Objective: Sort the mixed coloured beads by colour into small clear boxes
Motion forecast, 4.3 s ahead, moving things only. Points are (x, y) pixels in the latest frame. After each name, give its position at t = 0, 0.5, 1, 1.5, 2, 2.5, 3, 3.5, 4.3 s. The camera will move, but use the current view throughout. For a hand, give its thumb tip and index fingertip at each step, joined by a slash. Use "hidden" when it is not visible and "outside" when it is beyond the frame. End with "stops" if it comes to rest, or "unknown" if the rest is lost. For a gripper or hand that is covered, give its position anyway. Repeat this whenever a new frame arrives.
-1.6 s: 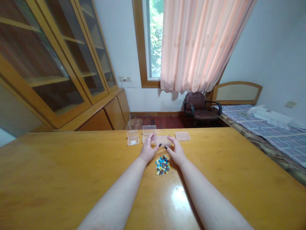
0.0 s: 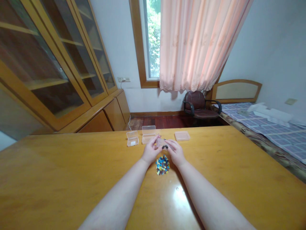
clear hinged plastic box: (163, 144) (166, 145) (170, 146) (172, 146) (171, 146) (168, 144) (167, 141) (166, 135) (165, 133)
left hand: (164, 148)/(160, 136) (163, 148)/(156, 133) (163, 153)/(157, 133) (166, 154)/(166, 141) (165, 151)/(166, 150) (164, 152)/(164, 151) (162, 149)/(162, 148) (164, 152)/(165, 143) (165, 151)/(164, 142)
right hand: (168, 145)/(165, 141) (171, 142)/(168, 140) (179, 137)/(173, 139) (180, 137)/(175, 140) (178, 136)/(175, 138) (176, 138)/(178, 135) (165, 148)/(166, 153) (166, 148)/(164, 144) (167, 146)/(166, 142)

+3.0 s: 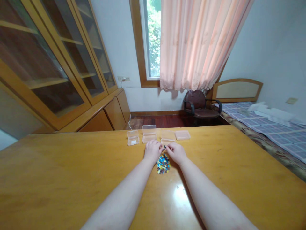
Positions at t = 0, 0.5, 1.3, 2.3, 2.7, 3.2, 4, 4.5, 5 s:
clear hinged plastic box: (168, 140) (167, 134) stops
clear hinged plastic box: (183, 135) (183, 135) (183, 135) (183, 135) (183, 135) (184, 138) (176, 135) (164, 142) (164, 143)
left hand: (163, 148)/(162, 147) (164, 151)/(165, 142) (165, 150)/(164, 141) (164, 149)/(164, 139) (165, 150)/(164, 141) (165, 150)/(164, 141) (164, 148)/(163, 137) (161, 142)/(160, 135) (163, 145)/(161, 136)
right hand: (165, 147)/(166, 152) (167, 147)/(164, 144) (167, 145)/(166, 142) (176, 141)/(181, 134) (177, 141)/(182, 135) (180, 141)/(182, 136) (176, 139)/(178, 133) (166, 147)/(164, 139) (167, 147)/(163, 141)

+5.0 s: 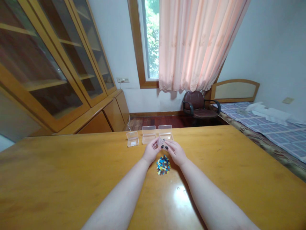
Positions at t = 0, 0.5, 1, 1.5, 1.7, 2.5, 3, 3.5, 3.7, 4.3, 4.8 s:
clear hinged plastic box: (164, 144) (165, 146) (168, 147) (172, 148) (171, 150) (172, 142) (165, 135) (168, 134) (165, 136) (169, 145) (170, 147)
left hand: (163, 146)/(160, 137) (163, 147)/(160, 137) (160, 144)/(161, 137) (165, 150)/(165, 144) (165, 153)/(165, 146) (164, 150)/(164, 144) (159, 144)/(158, 140) (162, 147)/(161, 138) (163, 147)/(158, 134) (167, 153)/(162, 136) (166, 155)/(168, 142)
right hand: (167, 148)/(163, 142) (168, 146)/(164, 141) (178, 137)/(174, 139) (179, 136)/(177, 138) (177, 137)/(176, 137) (180, 136)/(177, 137) (175, 140)/(173, 138) (172, 141)/(170, 141) (170, 144)/(168, 144) (175, 138)/(173, 139) (174, 138)/(173, 139)

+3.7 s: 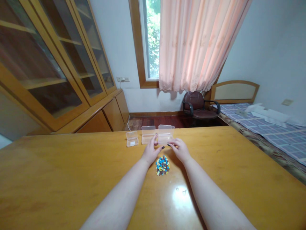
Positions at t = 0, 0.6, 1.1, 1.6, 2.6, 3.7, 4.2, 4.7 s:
clear hinged plastic box: (165, 136) (169, 145) (170, 147) (169, 147) (163, 136) (181, 133) stops
left hand: (162, 147)/(158, 135) (166, 154)/(161, 137) (166, 156)/(168, 142) (166, 155)/(168, 143) (162, 146)/(156, 135) (160, 150)/(156, 140) stops
right hand: (170, 144)/(168, 144) (175, 138)/(173, 139) (174, 139)/(173, 140) (172, 140)/(173, 135) (166, 146)/(164, 146) (185, 142)/(182, 140) (183, 142)/(182, 139) (184, 139)/(185, 135)

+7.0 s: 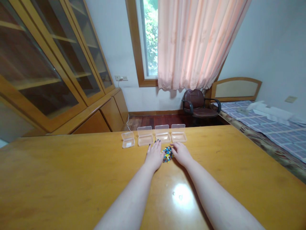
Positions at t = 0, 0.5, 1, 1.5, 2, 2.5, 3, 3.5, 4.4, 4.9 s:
left hand: (163, 151)/(162, 141) (163, 151)/(161, 142) (161, 146)/(160, 141) (166, 134)/(164, 134) (161, 141)/(163, 142) (160, 142)/(161, 142) (155, 149)/(150, 139) (159, 152)/(154, 143) (169, 158)/(167, 148) (169, 159)/(165, 147)
right hand: (172, 148)/(169, 146) (172, 150)/(168, 149) (176, 146)/(173, 144) (177, 146)/(174, 145) (177, 144)/(174, 144) (176, 145)/(174, 145) (176, 144)/(174, 141) (174, 148)/(170, 146) (175, 150)/(173, 146) (172, 152)/(168, 148)

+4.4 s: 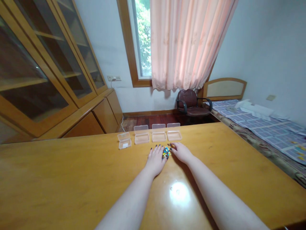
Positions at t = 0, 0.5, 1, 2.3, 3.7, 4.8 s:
right hand: (171, 149)/(169, 145) (168, 151)/(165, 147) (172, 149)/(170, 146) (171, 151)/(168, 150) (166, 157)/(164, 149) (169, 152)/(167, 145)

